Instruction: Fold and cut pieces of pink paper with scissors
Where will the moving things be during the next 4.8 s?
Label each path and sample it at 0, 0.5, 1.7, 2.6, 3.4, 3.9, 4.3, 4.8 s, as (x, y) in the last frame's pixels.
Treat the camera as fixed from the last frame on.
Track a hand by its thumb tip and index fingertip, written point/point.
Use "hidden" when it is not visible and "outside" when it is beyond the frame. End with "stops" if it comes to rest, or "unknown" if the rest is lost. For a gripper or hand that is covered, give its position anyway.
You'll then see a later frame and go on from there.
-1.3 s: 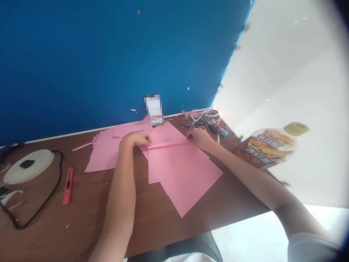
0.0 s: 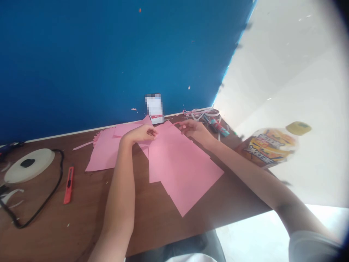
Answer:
narrow pink paper strip: (170, 126) (175, 119) (170, 142) (170, 143) (170, 144) (169, 143) (170, 143) (174, 141)
left hand: (157, 138)/(159, 134) (159, 123)/(158, 123) (151, 146)/(149, 146) (151, 149)/(148, 148) (151, 150)/(148, 148) (150, 149)/(148, 145) (164, 144)/(163, 138) (169, 146)/(167, 146)
right hand: (187, 133)/(181, 127) (191, 119)/(190, 119) (193, 139)/(191, 138) (195, 140)/(192, 140) (194, 141)/(194, 142) (192, 140)/(188, 138) (184, 144)/(184, 143) (185, 142)/(183, 139)

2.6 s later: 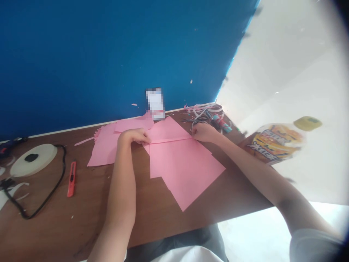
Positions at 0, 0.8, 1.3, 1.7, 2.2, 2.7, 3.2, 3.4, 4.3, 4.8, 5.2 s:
narrow pink paper strip: (171, 139) (171, 139) (170, 139) (171, 139) (174, 137) (174, 137) (173, 134) (171, 134) (174, 128) (173, 131) hidden
small pink paper sheet: (176, 156) (176, 156) (176, 156) (176, 156) (176, 155) (173, 156) (177, 154) (176, 153) (180, 144) (174, 149) (169, 148)
left hand: (152, 145)/(149, 144) (151, 145)/(148, 144) (151, 145)/(149, 141) (164, 139)/(164, 133) (170, 142)/(168, 142) (168, 140)/(166, 141) (161, 143)/(165, 140) (160, 142)/(157, 142) (157, 136)/(158, 135) (162, 134)/(163, 132) (162, 134)/(162, 131)
right hand: (196, 136)/(194, 136) (195, 136)/(195, 138) (193, 136)/(189, 134) (185, 140)/(185, 139) (186, 137)/(184, 135) (184, 139)/(182, 137) (185, 134)/(184, 133) (185, 133)/(186, 133) (192, 121)/(192, 122) (189, 126)/(188, 126) (173, 129)/(172, 129)

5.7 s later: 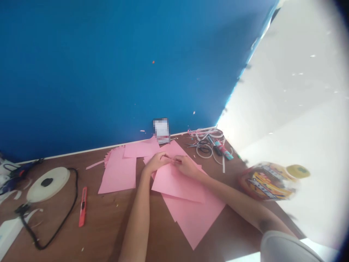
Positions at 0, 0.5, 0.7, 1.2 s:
left hand: (171, 160)/(171, 158) (166, 155)/(168, 151) (167, 156)/(169, 152) (171, 161)/(170, 154)
right hand: (175, 162)/(176, 166) (177, 159)/(173, 157) (187, 149)/(183, 148) (203, 149)/(199, 142)

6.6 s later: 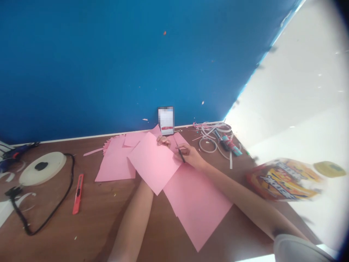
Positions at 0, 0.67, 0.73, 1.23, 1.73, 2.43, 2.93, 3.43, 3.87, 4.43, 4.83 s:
small pink paper sheet: (154, 162) (161, 152) (161, 153) (158, 165) (168, 133) (167, 130) (151, 129) stops
black-handled scissors: (180, 151) (183, 149) (182, 149) (180, 153) (193, 137) (193, 136) (186, 145) (183, 146) stops
right hand: (176, 157)/(177, 149) (181, 155)/(180, 151) (181, 155)/(180, 151) (181, 160)/(179, 156) (187, 144)/(189, 140) (189, 144)/(190, 137) (185, 150)/(184, 144) (184, 153)/(180, 147) stops

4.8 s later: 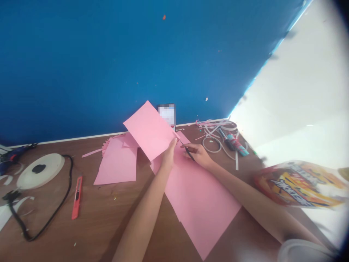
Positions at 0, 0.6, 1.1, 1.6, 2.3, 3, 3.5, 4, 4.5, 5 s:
small pink paper sheet: (150, 130) (151, 130) (151, 130) (150, 130) (151, 131) (156, 130) stops
left hand: (175, 139)/(173, 137) (175, 139)/(176, 139) (175, 139)/(175, 139) (175, 139)/(175, 139) (173, 138)/(174, 140) (178, 140)/(179, 142) stops

